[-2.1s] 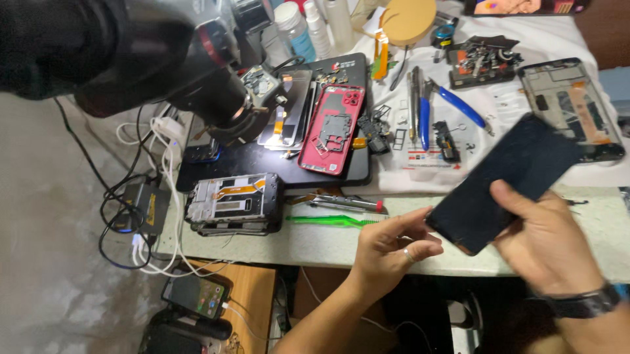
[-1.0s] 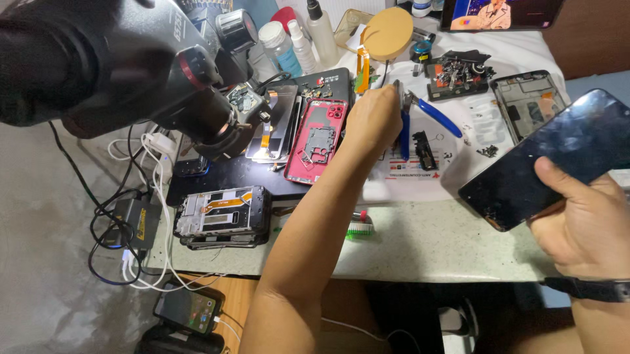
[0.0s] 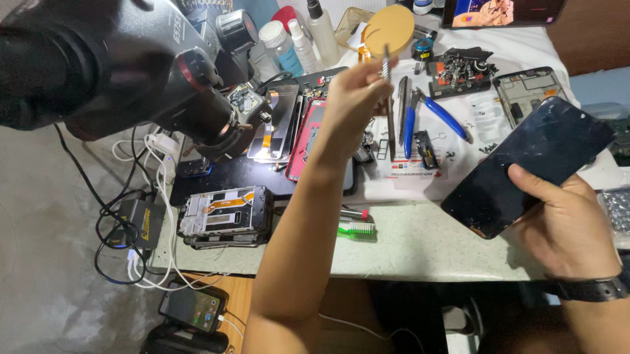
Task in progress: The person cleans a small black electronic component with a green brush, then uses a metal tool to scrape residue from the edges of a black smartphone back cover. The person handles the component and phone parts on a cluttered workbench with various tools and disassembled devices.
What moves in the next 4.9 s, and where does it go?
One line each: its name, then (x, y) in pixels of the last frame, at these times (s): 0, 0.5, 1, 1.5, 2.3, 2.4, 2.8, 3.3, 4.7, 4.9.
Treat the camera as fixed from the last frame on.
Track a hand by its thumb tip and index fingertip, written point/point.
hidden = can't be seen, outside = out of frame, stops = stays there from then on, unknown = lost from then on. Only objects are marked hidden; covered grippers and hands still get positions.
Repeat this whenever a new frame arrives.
black smartphone panel: (527, 167) (477, 190) (451, 223) (455, 212) (450, 209) (449, 208) (450, 206) (456, 205) stops
metal scraper tool with ribbed handle: (389, 98) (389, 211) (375, 214) (314, 220) (333, 202) (335, 204) (370, 209) (377, 221) (390, 253) (389, 254)
left hand: (391, 88)/(392, 67) (414, 227)/(413, 219) (390, 228)/(386, 222) (297, 196)/(324, 205) (328, 201)/(339, 201) (357, 206)/(348, 198) (392, 205)/(377, 200) (396, 214)/(383, 216) (411, 251)/(399, 242) (409, 245)/(398, 242)
right hand: (518, 169)/(515, 152) (486, 186)/(476, 172) (485, 215)/(476, 187) (479, 207)/(479, 190) (472, 203)/(474, 187) (470, 204)/(474, 188) (469, 203)/(471, 187) (471, 196)/(473, 187) (465, 202)/(475, 196) (465, 202)/(474, 196)

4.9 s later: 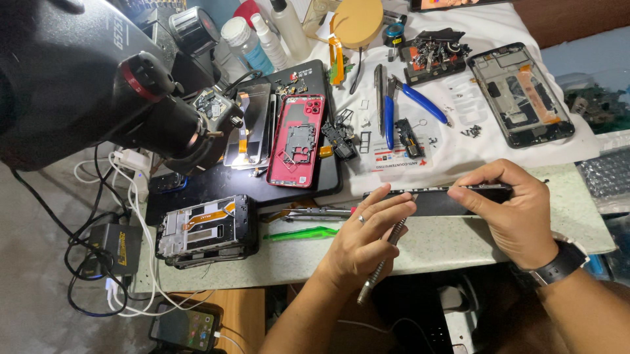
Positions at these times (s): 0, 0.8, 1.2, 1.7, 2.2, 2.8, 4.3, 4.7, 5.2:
metal scraper tool with ribbed handle: (382, 258) (370, 258) (369, 260) (366, 260) (364, 253) (367, 180) (340, 203) (334, 202) (344, 182)
left hand: (402, 246)/(389, 245) (392, 230)/(379, 247) (390, 230)/(379, 246) (391, 230)/(378, 243) (385, 229)/(377, 241) (385, 191)/(374, 178) (374, 193)/(348, 192) (375, 194)/(349, 190) (368, 189)/(348, 177)

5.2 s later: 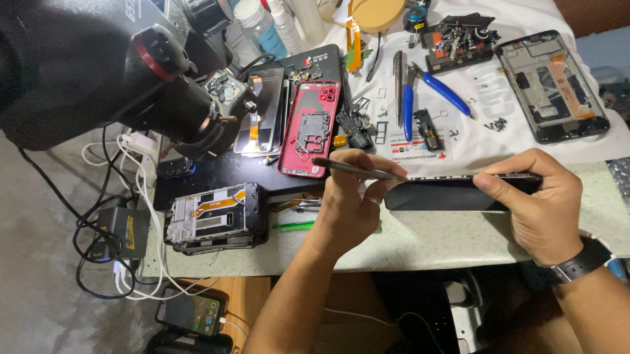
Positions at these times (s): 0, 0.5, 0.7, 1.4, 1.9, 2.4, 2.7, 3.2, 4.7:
metal scraper tool with ribbed handle: (361, 171) (355, 177) (357, 177) (361, 182) (370, 190) (378, 213) (375, 216) (369, 181) (381, 146)
left hand: (385, 179)/(367, 166) (389, 182)/(363, 169) (390, 182)/(365, 172) (397, 183)/(372, 177) (396, 186)/(382, 179) (406, 194)/(391, 200) (405, 193)/(388, 200) (397, 183)/(378, 175) (400, 173)/(388, 150)

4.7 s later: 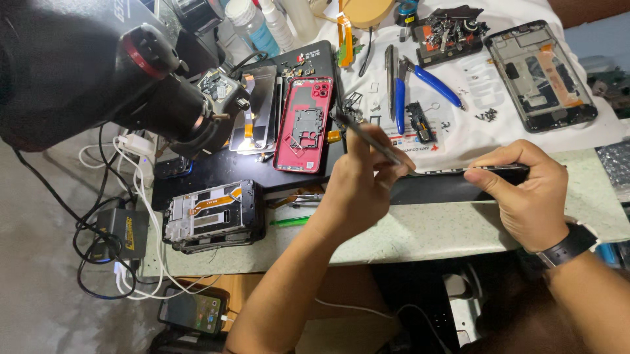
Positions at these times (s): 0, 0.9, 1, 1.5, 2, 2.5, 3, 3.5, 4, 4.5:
metal scraper tool with ribbed handle: (374, 143) (388, 122) (388, 120) (387, 204) (386, 123) (376, 193) (366, 193) (373, 206) (388, 189) (388, 155)
left hand: (394, 169)/(380, 146) (399, 163)/(395, 127) (400, 163)/(396, 128) (389, 200)/(399, 185) (391, 166)/(395, 129) (401, 188)/(399, 182) (403, 181)/(398, 178) (404, 187)/(403, 185) (402, 187)/(411, 178) (395, 177)/(406, 156)

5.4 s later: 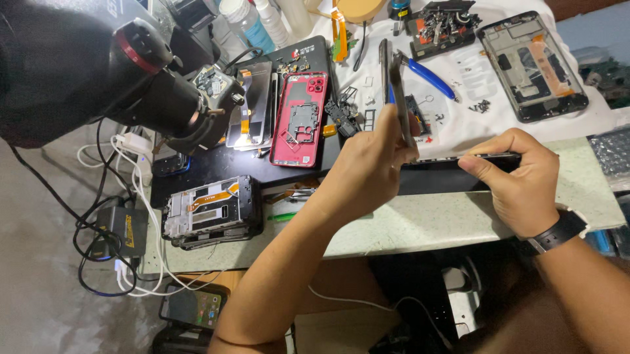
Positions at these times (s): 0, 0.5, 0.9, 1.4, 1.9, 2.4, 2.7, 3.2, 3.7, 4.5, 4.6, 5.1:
black smartphone panel: (455, 175) (458, 174) (457, 175) (458, 176) (463, 165) (464, 153) (449, 155) (434, 205) (455, 188) (473, 209) (473, 207) (464, 207)
metal scraper tool with ribbed handle: (402, 106) (404, 152) (406, 104) (389, 200) (297, 176) (324, 158) (313, 155) (327, 150) (350, 148) (372, 152) (371, 170) (366, 147)
left hand: (402, 155)/(407, 129) (400, 172)/(414, 158) (405, 154)/(402, 128) (396, 191)/(409, 177) (348, 164)/(329, 159) (361, 158)/(352, 147) (348, 153)/(338, 141) (362, 152)/(353, 141) (386, 147)/(374, 135) (404, 149)/(400, 138) (407, 153)/(402, 144) (399, 151)/(376, 140)
right hand: (463, 158)/(476, 160) (464, 159)/(477, 161) (463, 161)/(477, 161) (466, 162)/(477, 160) (498, 146)/(507, 142) (515, 131)/(514, 134) (501, 146)/(499, 145) (431, 189)/(425, 161) (457, 164)/(460, 149) (472, 179)/(464, 165) (470, 179)/(464, 167) (464, 187)/(464, 171)

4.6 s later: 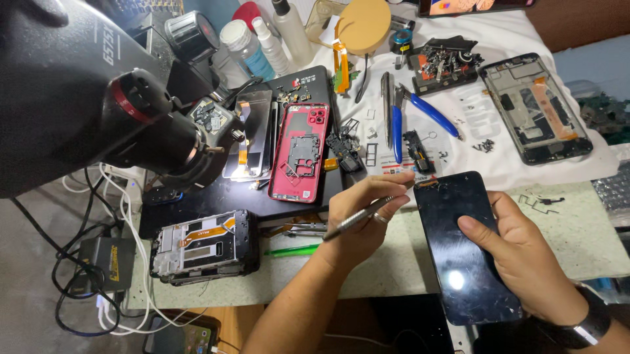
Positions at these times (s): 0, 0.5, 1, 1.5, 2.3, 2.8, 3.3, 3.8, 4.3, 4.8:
metal scraper tool with ribbed handle: (366, 212) (361, 187) (363, 194) (356, 187) (356, 183) (356, 176) (361, 175) (367, 176) (360, 171) (369, 179)
left hand: (402, 196)/(398, 187) (394, 191)/(371, 181) (397, 195)/(376, 186) (394, 195)/(371, 184) (391, 194)/(368, 181) (386, 189)/(365, 177) (388, 193)/(370, 177) (387, 192)/(373, 177) (388, 186)/(371, 171) (399, 197)/(384, 179)
right hand: (464, 219)/(457, 205) (458, 227)/(457, 209) (460, 228)/(461, 210) (460, 229)/(458, 210) (459, 229)/(454, 206) (460, 232)/(454, 208) (460, 235)/(450, 206) (461, 236)/(448, 214) (441, 243)/(464, 185) (425, 246)/(428, 197)

